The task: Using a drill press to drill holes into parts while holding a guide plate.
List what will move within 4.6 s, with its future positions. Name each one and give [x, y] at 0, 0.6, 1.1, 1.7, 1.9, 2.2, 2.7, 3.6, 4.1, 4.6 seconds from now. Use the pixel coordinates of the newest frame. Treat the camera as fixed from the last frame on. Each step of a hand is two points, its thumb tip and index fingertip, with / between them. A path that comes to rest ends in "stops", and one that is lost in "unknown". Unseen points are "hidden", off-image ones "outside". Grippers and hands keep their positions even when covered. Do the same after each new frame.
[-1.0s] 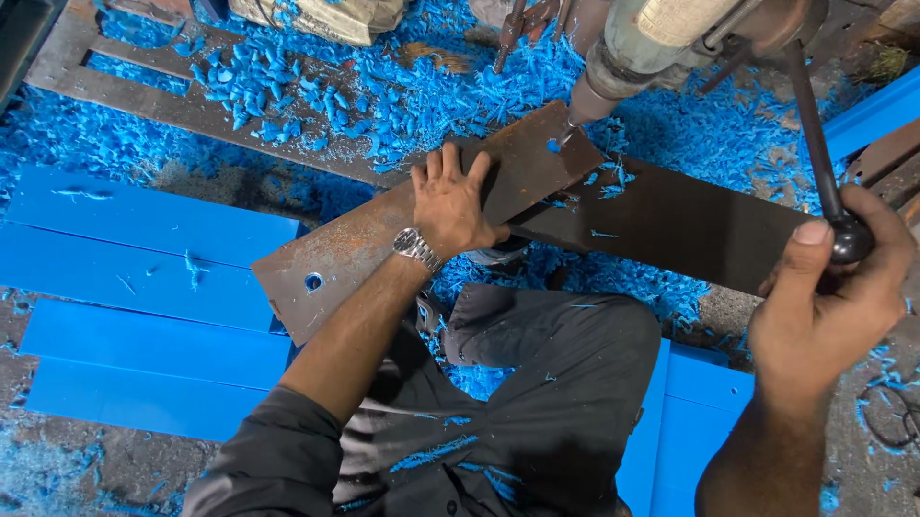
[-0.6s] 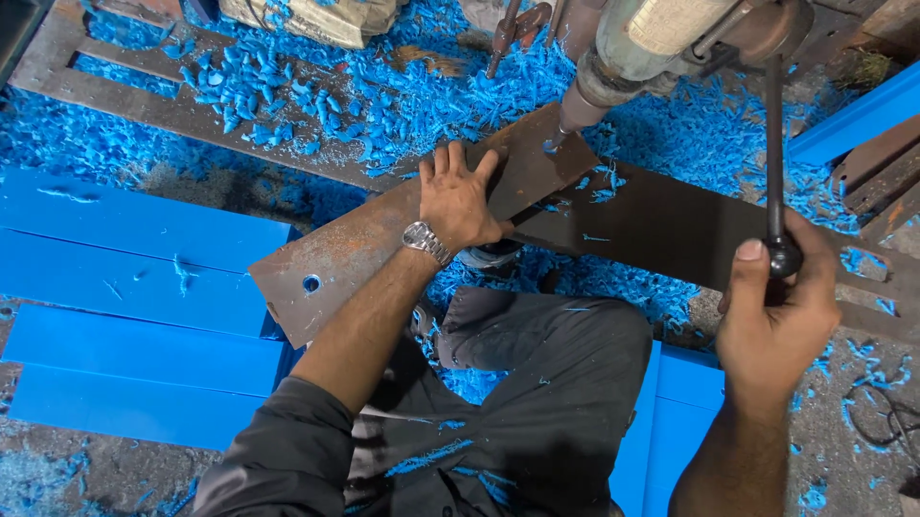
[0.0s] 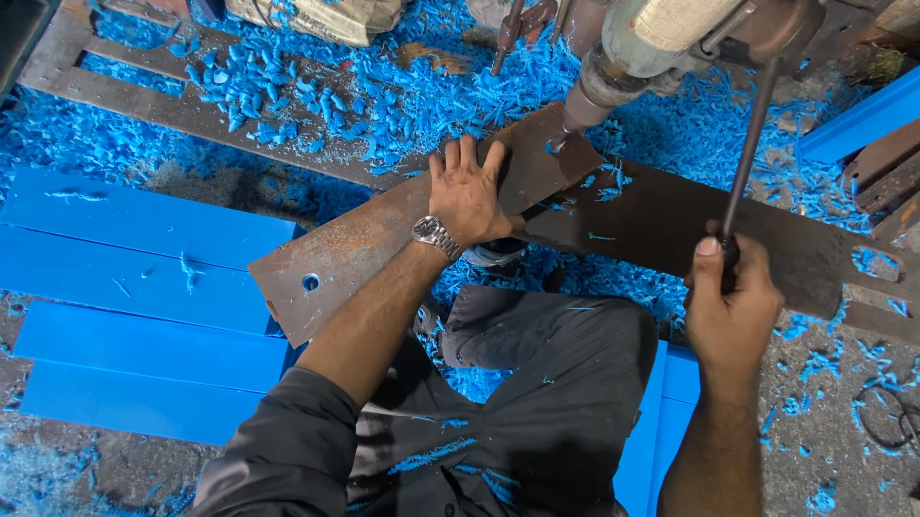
drill press feed handle: [749, 151] [732, 153] [720, 145] [721, 143] [720, 140] [715, 142] [716, 130] [712, 110] [717, 91] [738, 67]
right hand: [706, 243]/[715, 230] [679, 238]/[696, 234] [667, 222]/[678, 227] [659, 212]/[673, 214] [656, 207]/[676, 206] [652, 201]/[672, 200] [652, 188]/[678, 184] [652, 142]/[684, 142] [661, 118]/[709, 111] [656, 93]/[676, 76]

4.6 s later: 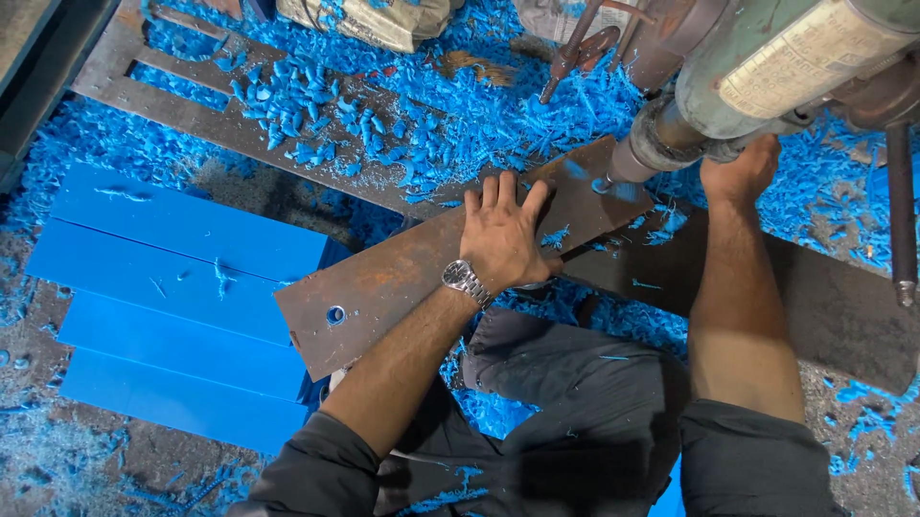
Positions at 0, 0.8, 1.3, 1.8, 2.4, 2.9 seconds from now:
drill press feed handle: [819, 109] [861, 126] [862, 163] [839, 157] [833, 159] [825, 157]
right hand: [719, 128]/[744, 111] [742, 109]/[793, 74] [840, 164]/[814, 198] [813, 187]/[800, 218] [805, 186]/[791, 207] [801, 179]/[784, 193]

